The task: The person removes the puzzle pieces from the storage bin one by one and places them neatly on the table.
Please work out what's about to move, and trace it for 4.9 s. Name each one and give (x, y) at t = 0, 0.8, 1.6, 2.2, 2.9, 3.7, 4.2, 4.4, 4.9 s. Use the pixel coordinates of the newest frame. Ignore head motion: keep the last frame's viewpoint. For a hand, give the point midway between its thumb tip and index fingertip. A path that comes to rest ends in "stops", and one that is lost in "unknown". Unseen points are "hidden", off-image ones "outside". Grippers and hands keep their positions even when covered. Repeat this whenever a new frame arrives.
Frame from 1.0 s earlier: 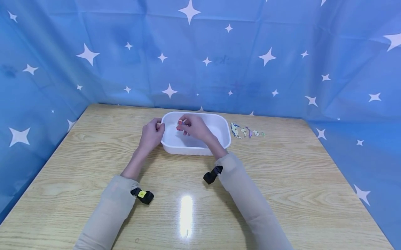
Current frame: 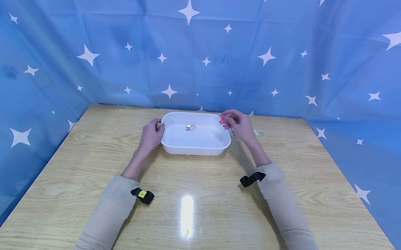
red puzzle piece: (222, 120) (263, 129) (270, 136) stops
right hand: (228, 115) (272, 127) (279, 133) (271, 124) (232, 116) (200, 128) (198, 131) (199, 132) (200, 126)

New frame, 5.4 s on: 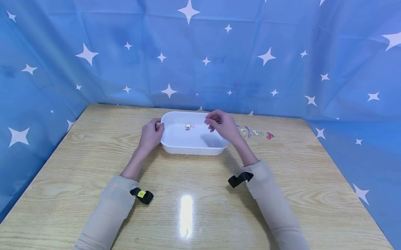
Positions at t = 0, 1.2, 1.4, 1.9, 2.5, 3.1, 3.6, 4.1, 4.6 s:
small magenta puzzle piece: (206, 123) (239, 145) stops
right hand: (211, 120) (245, 145) (244, 145) (244, 134) (225, 121) (201, 123) (198, 129) (198, 135) (198, 136)

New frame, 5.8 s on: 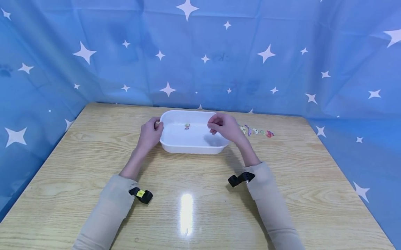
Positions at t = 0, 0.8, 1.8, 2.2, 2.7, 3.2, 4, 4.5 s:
thin pale pink puzzle piece: (209, 127) (244, 141) stops
small purple and orange puzzle piece: (187, 128) (187, 128) (187, 128) (187, 128) (187, 128) (187, 128) (185, 132) (188, 139)
right hand: (213, 125) (249, 140) (250, 137) (239, 128) (218, 122) (198, 126) (191, 129) (192, 137)

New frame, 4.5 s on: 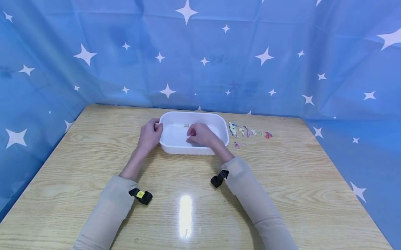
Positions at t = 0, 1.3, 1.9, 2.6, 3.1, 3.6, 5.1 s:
small purple and orange puzzle piece: (187, 140) (194, 125) (222, 125) (249, 142) stops
right hand: (192, 138) (198, 124) (228, 123) (255, 140) (256, 145) (255, 136) (195, 127)

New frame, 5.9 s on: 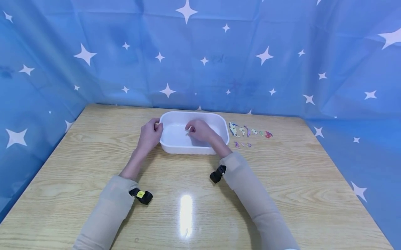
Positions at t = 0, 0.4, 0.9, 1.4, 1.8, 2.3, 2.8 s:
small green puzzle piece: (187, 133) (186, 135) (188, 129) (204, 126) (224, 126) (248, 133) (256, 145)
right hand: (193, 132) (192, 135) (193, 128) (210, 126) (230, 126) (253, 133) (264, 144)

